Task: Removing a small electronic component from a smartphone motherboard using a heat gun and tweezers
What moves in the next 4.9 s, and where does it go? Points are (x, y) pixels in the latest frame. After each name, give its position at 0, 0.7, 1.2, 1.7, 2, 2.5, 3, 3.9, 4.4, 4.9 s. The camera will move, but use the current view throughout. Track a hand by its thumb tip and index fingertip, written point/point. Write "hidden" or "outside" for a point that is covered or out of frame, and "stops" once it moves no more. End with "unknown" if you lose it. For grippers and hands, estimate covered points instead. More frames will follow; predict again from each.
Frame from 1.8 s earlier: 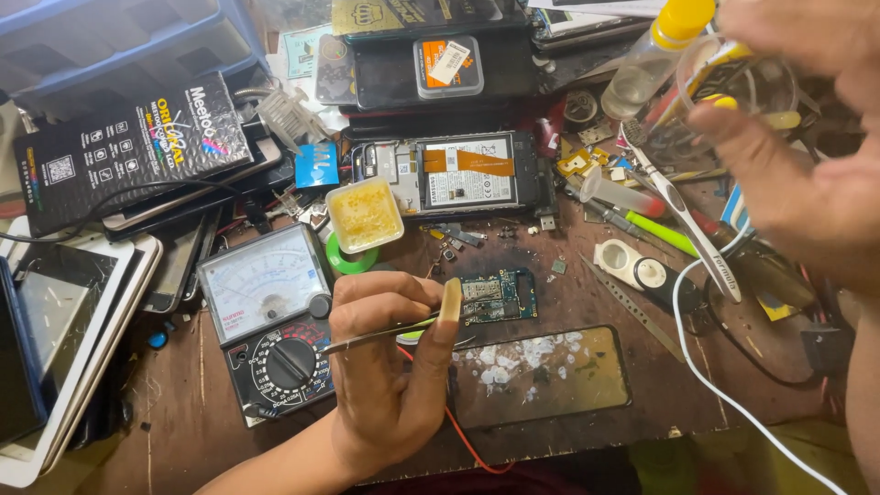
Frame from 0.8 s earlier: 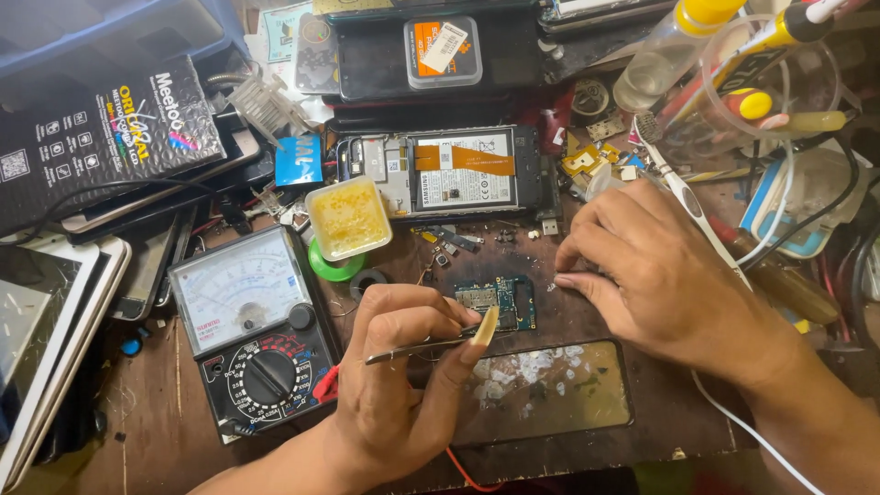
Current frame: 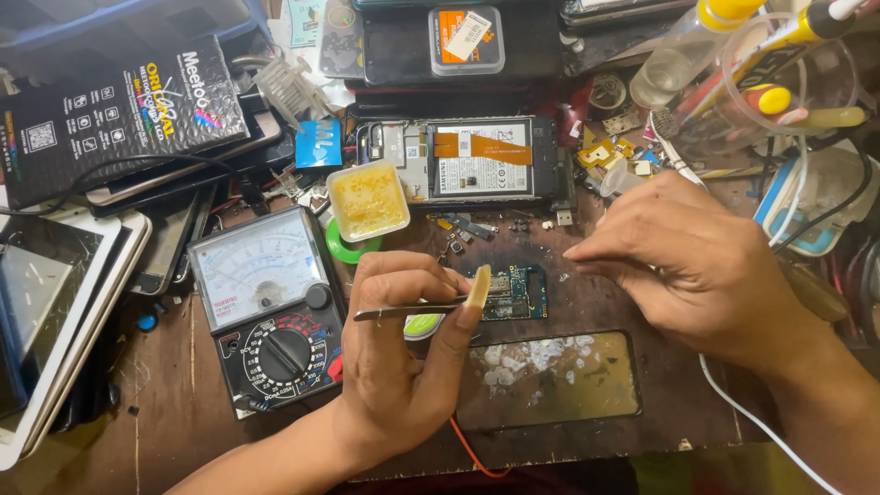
metal tweezers: (417, 309) (390, 304) (400, 300) (410, 297) (436, 305) (413, 289) (386, 298) (424, 294) (436, 292) (446, 303)
left hand: (463, 303)/(449, 298) (445, 298)/(427, 291) (453, 294)/(433, 285) (458, 293)/(441, 284) (479, 300)/(462, 288) (463, 288)/(441, 274) (443, 300)/(422, 289) (447, 296)/(436, 277) (456, 294)/(447, 285) (465, 301)/(461, 291)
right hand: (586, 255)/(576, 257) (555, 259)/(547, 260) (557, 263)/(545, 267) (546, 276)/(542, 264) (552, 275)/(546, 265) (540, 284)/(532, 271) (551, 270)/(544, 266) (581, 273)/(567, 288) (572, 283)/(568, 293) (578, 269)/(558, 275)

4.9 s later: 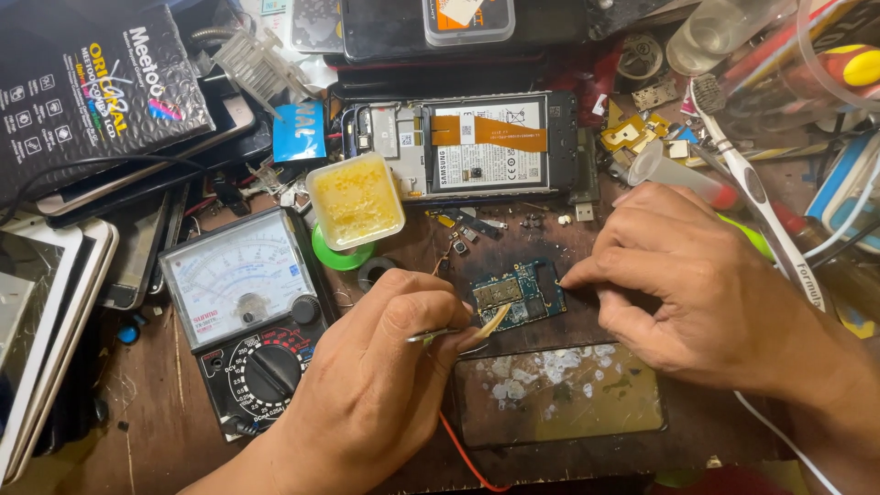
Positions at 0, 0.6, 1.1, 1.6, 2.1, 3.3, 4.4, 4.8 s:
metal tweezers: (443, 333) (445, 344) (446, 354) (469, 345) (469, 342) (469, 340) (400, 339) (407, 334)
left hand: (465, 329)/(460, 318) (469, 357)/(496, 359) (483, 348)/(465, 335) (508, 324)/(489, 335) (509, 321)/(487, 330) (504, 318)/(486, 329) (463, 307)/(430, 312) (461, 311)/(433, 316)
right hand: (598, 278)/(574, 285) (596, 267)/(557, 250) (601, 260)/(573, 255) (608, 257)/(580, 261) (608, 258)/(580, 262) (610, 258)/(581, 262) (564, 274)/(545, 284) (539, 290)/(539, 284)

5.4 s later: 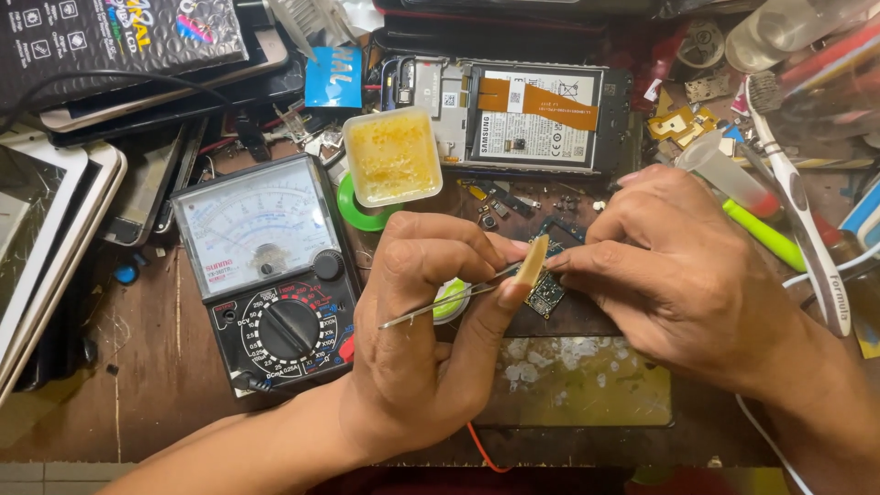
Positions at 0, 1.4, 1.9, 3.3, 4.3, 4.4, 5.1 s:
metal tweezers: (451, 298) (697, 324) (697, 337) (690, 331) (688, 331) (692, 331) (699, 329)
left hand: (509, 278)/(486, 279) (544, 363)/(538, 325) (540, 347)/(529, 304) (536, 331)/(524, 312) stops
right hand: (562, 269)/(564, 259) (628, 322)/(657, 297) (629, 317)/(663, 302) (624, 310)/(653, 294) (623, 309)/(650, 293) (623, 307)/(650, 292) (626, 305)/(656, 289)

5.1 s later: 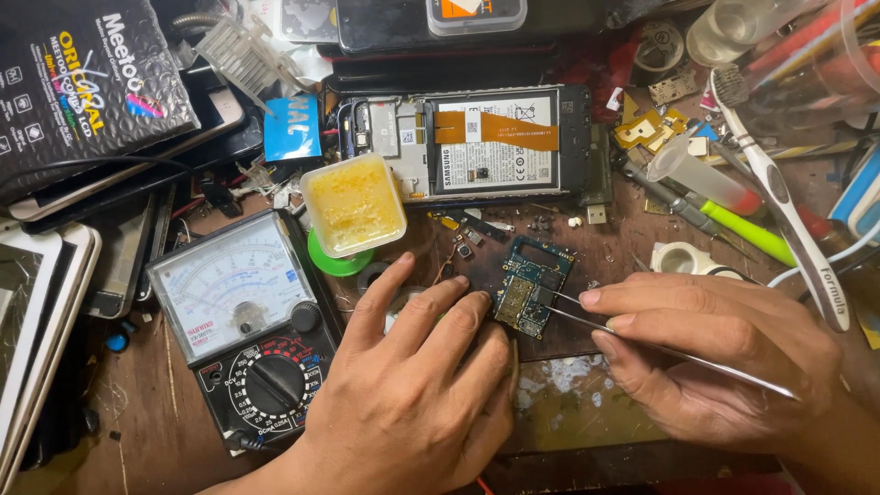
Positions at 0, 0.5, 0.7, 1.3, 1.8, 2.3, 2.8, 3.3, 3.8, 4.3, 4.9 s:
metal tweezers: (671, 352) (675, 347) (674, 349) (696, 308) (677, 274) (643, 258) (630, 253) (628, 253) (633, 251) (651, 243) (654, 256)
right hand: (599, 329)/(624, 314) (604, 328)/(626, 309) (603, 328)/(623, 312) (627, 319)/(642, 299) (617, 294)/(620, 260) (616, 294)/(616, 246) (606, 289)/(611, 246) (603, 289)/(604, 250) (604, 285)/(608, 243) (611, 277)/(622, 230) (615, 290)/(622, 247)

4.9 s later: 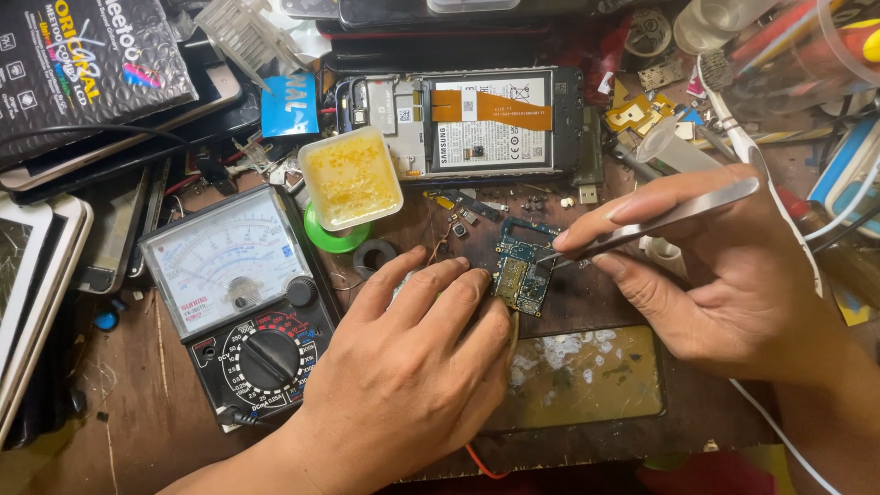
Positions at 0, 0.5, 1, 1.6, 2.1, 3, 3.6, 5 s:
metal tweezers: (646, 226) (659, 233) (717, 247) (706, 260) (722, 255) (727, 249) (719, 279) (711, 298)
small black square chip: (545, 258) (543, 255) (544, 255) (536, 282) (526, 281) (519, 275) (531, 268) (527, 266)
left hand: (504, 332)/(494, 316) (511, 339)/(506, 299) (489, 337)/(487, 264) (497, 316)/(541, 282) (483, 303)/(533, 275) (453, 277)/(532, 277) (452, 278)/(537, 262) (443, 274)/(532, 265)
right hand: (608, 261)/(616, 217) (610, 268)/(628, 223) (627, 274)/(687, 234) (622, 285)/(673, 241) (643, 281)/(706, 230) (653, 276)/(740, 224) (623, 299)/(708, 257) (615, 302)/(668, 274)

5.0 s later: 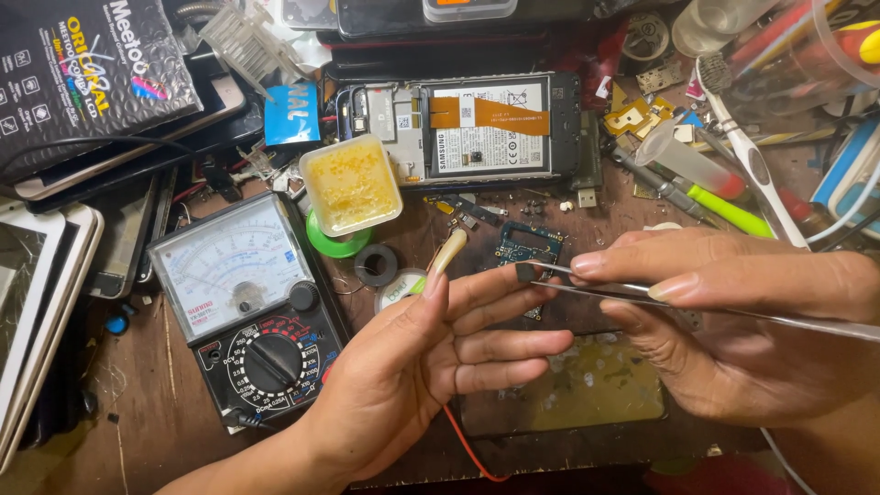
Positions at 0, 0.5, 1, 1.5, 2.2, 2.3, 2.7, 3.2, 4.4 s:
metal tweezers: (708, 305) (714, 296) (715, 300) (714, 302) (727, 284) (739, 269) (720, 263) (703, 272) (646, 293)
blue-green smartphone motherboard: (525, 268) (525, 268) (525, 268) (525, 268) (525, 268) (525, 268) (529, 274) (530, 275) (523, 286)
small black square chip: (525, 272) (528, 275) (529, 275) (529, 276) (549, 259) (565, 248) (558, 257) (554, 271) (526, 300)
left hand: (441, 281)/(531, 271) (448, 291)/(533, 269) (448, 291)/(534, 269) (448, 291)/(533, 272) (467, 317)/(514, 270) (490, 347)/(501, 288) (536, 351)/(515, 273) (514, 347)/(513, 274) (538, 367)/(518, 326)
right hand: (613, 309)/(664, 281) (624, 302)/(649, 263) (617, 303)/(675, 274) (617, 307)/(671, 278) (655, 276)/(668, 251) (664, 270)/(727, 254) (639, 279)/(671, 249) (631, 288)/(651, 257) (595, 314)/(612, 282)

